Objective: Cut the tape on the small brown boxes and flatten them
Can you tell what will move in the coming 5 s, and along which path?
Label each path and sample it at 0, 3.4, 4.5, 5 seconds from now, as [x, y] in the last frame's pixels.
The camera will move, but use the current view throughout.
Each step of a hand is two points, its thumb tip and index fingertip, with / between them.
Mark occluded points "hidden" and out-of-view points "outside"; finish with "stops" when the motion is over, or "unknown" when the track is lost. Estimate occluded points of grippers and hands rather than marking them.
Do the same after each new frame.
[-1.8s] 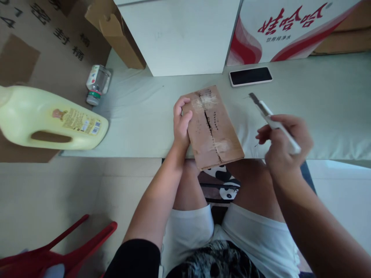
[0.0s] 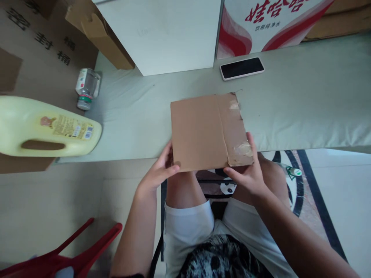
small brown cardboard box: [209, 133] [188, 164] [223, 190] [234, 183]
left hand: [176, 167]/[176, 139] [148, 157]/[152, 159] [174, 158]/[192, 162] [202, 171]/[201, 161]
right hand: [223, 169]/[247, 134] [242, 166]/[237, 174] [261, 153]/[259, 140] [278, 160]/[282, 172]

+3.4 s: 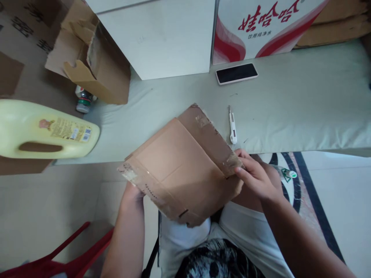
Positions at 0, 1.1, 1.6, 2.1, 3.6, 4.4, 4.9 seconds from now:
small brown cardboard box: [183, 166] [219, 192] [229, 185] [226, 177] outside stops
left hand: [144, 159]/[149, 161] [169, 160]/[187, 164] [196, 173]/[197, 164] [184, 157]/[184, 155] [213, 130]/[213, 120] stops
right hand: [233, 168]/[230, 176] [254, 155]/[252, 143] [270, 162]/[274, 174] [312, 164]/[301, 150] [317, 60]/[309, 61] [277, 112]/[275, 104] [278, 112]/[277, 103]

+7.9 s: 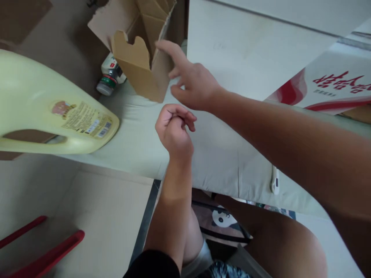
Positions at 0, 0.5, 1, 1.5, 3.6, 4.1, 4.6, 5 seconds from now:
small brown cardboard box: [142, 50] [155, 83] [233, 146] [238, 152] [244, 134] [222, 131] [234, 137] [231, 136]

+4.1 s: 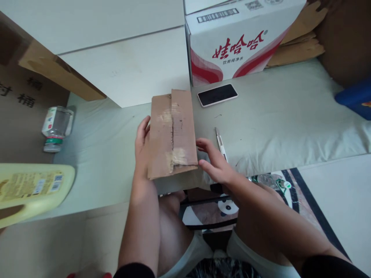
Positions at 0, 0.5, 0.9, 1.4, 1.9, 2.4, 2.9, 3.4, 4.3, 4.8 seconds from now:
white utility knife: [221, 144] [221, 144] [221, 144] [221, 144] [221, 144] [219, 150] [237, 131] [241, 138] [236, 140] [236, 141]
left hand: [155, 130]/[150, 118] [158, 148]/[160, 121] [159, 147]/[161, 131] [160, 148]/[161, 133] [158, 146]/[159, 133] [160, 141]/[160, 131] stops
right hand: [197, 163]/[191, 143] [198, 162]/[189, 145] [196, 161]/[188, 147] [197, 158]/[189, 149] [203, 153]/[194, 141] [217, 145]/[216, 133] [224, 135]/[223, 122] [224, 126]/[219, 137] [216, 131]/[218, 136] [217, 131]/[217, 136]

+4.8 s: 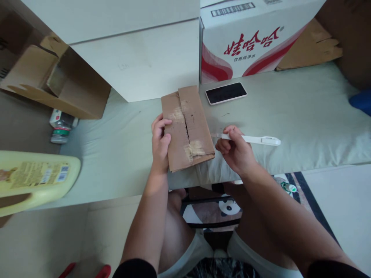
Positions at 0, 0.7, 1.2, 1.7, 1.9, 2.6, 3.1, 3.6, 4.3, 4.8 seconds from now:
right hand: [227, 128]/[226, 134] [226, 130]/[227, 134] [225, 131]/[226, 135] [224, 132]/[225, 135] [223, 132]/[225, 135] [223, 132]/[225, 135] [223, 133]/[225, 136] stops

